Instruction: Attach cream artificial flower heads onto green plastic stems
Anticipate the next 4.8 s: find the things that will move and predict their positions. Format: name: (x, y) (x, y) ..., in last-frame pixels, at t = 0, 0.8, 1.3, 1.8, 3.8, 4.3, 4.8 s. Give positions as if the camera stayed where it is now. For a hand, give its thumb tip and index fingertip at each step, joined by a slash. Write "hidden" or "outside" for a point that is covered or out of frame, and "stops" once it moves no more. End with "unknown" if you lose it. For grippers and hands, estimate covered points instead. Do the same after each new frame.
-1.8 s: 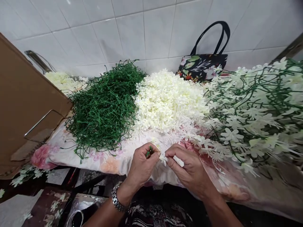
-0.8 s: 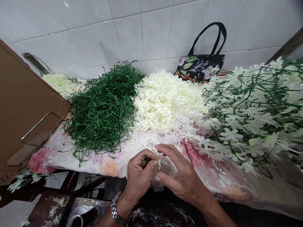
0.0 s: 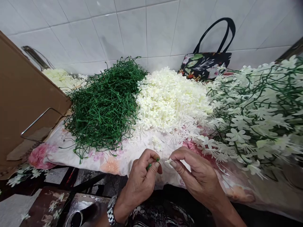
green plastic stem: (151, 165) (151, 170) (151, 169) (150, 168) (144, 168) (145, 165) (147, 166)
cream flower head: (169, 162) (165, 166) (161, 165) (158, 163) (157, 166) (156, 162) (156, 162)
left hand: (157, 162)/(162, 163) (156, 164)/(163, 172) (155, 164)/(160, 174) (153, 163)/(156, 172) (151, 162)/(155, 173) (151, 159)/(154, 170) (151, 160)/(153, 171)
right hand: (174, 161)/(173, 165) (171, 163)/(165, 170) (165, 162)/(163, 169) (162, 161)/(160, 168) (162, 167)/(159, 170) (161, 161)/(157, 165) (160, 161)/(156, 166)

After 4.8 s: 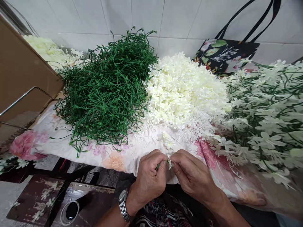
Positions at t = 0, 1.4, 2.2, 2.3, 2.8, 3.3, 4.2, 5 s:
green plastic stem: (159, 165) (158, 141) (164, 148) (163, 151) (170, 172) (170, 185) (161, 182) (161, 176)
cream flower head: (169, 162) hidden (161, 176) (164, 181) (164, 194) (164, 201) (164, 217) (164, 214)
cream flower head: hidden (169, 142) (169, 142) (169, 142) (171, 149) (174, 155) (175, 160) (173, 160)
left hand: (163, 159)/(166, 172) (159, 135)/(163, 138) (161, 141)/(165, 148) (163, 142)/(167, 150) (170, 154)/(178, 162) (171, 164)/(180, 170) (179, 166)/(176, 170) (177, 160)/(176, 163)
right hand: (175, 161)/(170, 167) (186, 139)/(182, 142) (186, 143)/(182, 149) (185, 144)/(180, 150) (185, 151)/(179, 156) (189, 161)/(185, 169) (193, 166)/(183, 169) (188, 165)/(182, 169)

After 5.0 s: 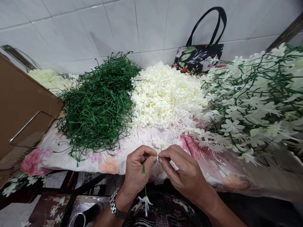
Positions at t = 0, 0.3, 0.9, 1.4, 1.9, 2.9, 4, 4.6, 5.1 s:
green plastic stem: (143, 170) (143, 170) (153, 160) (144, 189) (149, 187) (148, 187) (149, 190) (151, 188) (148, 187)
cream flower head: (145, 201) (148, 202) (150, 208) (143, 208) (151, 202) (149, 200) (152, 200) (157, 195) (149, 199)
left hand: (157, 155)/(157, 158) (157, 156)/(157, 158) (159, 161)/(162, 160) (154, 154)/(154, 158) (156, 156)/(157, 162) (153, 153)/(154, 157) stops
right hand: (165, 158)/(161, 162) (160, 160)/(155, 153) (164, 161)/(157, 161) (166, 158)/(162, 158) (162, 156)/(158, 160) (158, 156)/(154, 153) (159, 154)/(157, 159) (157, 153)/(156, 160) (156, 160)/(153, 154)

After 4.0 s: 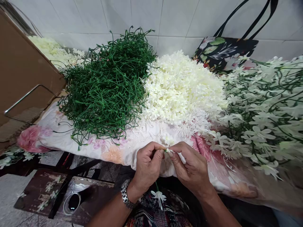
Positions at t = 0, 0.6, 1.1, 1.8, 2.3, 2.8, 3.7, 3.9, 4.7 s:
green plastic stem: (157, 185) (159, 184) (155, 182) (158, 184) (151, 185) (151, 187) (158, 189) (163, 179) (166, 183)
cream flower head: (159, 196) (166, 193) (156, 195) (162, 194) (151, 199) (149, 206) (170, 209) (178, 188) (177, 190)
left hand: (162, 149)/(166, 155) (161, 149)/(164, 156) (162, 147)/(163, 153) (162, 149)/(164, 157) (164, 148)/(162, 153) (168, 153)/(164, 158) (169, 156)/(166, 159) (167, 157)/(166, 159) (166, 155)/(167, 158)
right hand: (171, 151)/(168, 155) (169, 149)/(166, 156) (168, 157)/(166, 149) (172, 149)/(168, 154) (175, 152)/(170, 150) (174, 156)/(168, 162) (177, 156)/(170, 157) (178, 155)/(173, 157) (174, 152)/(171, 158)

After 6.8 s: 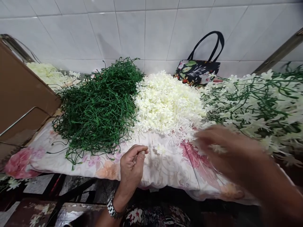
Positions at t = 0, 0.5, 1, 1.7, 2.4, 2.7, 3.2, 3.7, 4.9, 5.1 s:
cream flower head: hidden (152, 152) (155, 164) (146, 161) (146, 159) (144, 158) (138, 150) (146, 152) (149, 164) (150, 167)
left hand: (143, 152)/(148, 151) (148, 154)/(156, 152) (150, 163)/(150, 169) (139, 160)/(142, 164) (140, 161)/(142, 166) (139, 160)/(140, 163) (133, 150)/(133, 152) (140, 154)/(142, 159) (148, 160)/(148, 165) (151, 162)/(150, 168)
right hand: (193, 144)/(190, 141) (170, 148)/(169, 153) (173, 153)/(169, 156) (174, 142)/(175, 149) (157, 143)/(157, 148) (157, 142)/(156, 146) (155, 143)/(155, 149) (152, 154)/(152, 160) (155, 161)/(151, 162) (155, 163)/(149, 161)

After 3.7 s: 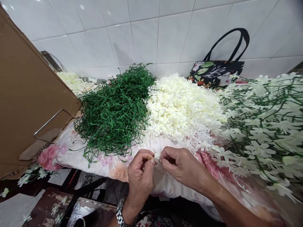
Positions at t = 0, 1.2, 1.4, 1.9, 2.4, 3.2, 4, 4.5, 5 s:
cream flower head: (158, 158) (161, 171) (162, 173) (166, 162) (167, 164) (179, 184) (182, 189) (179, 193) (178, 189)
green plastic stem: hidden hidden hidden hidden (143, 143) (163, 179) (163, 178) (173, 190) (173, 188)
left hand: (152, 159)/(154, 164) (161, 166)/(160, 171) (163, 169)/(162, 175) (131, 149)/(137, 150) (133, 146)/(141, 152) (171, 187)/(175, 188) (167, 181)/(164, 183) (173, 188)/(178, 198) (173, 185)/(178, 199)
right hand: (164, 160)/(164, 166) (168, 168)/(164, 168) (168, 169)/(161, 167) (172, 161)/(169, 164) (172, 162)/(169, 166) (179, 181)/(177, 184) (183, 183)/(182, 189) (183, 186)/(183, 197) (182, 185)/(181, 191)

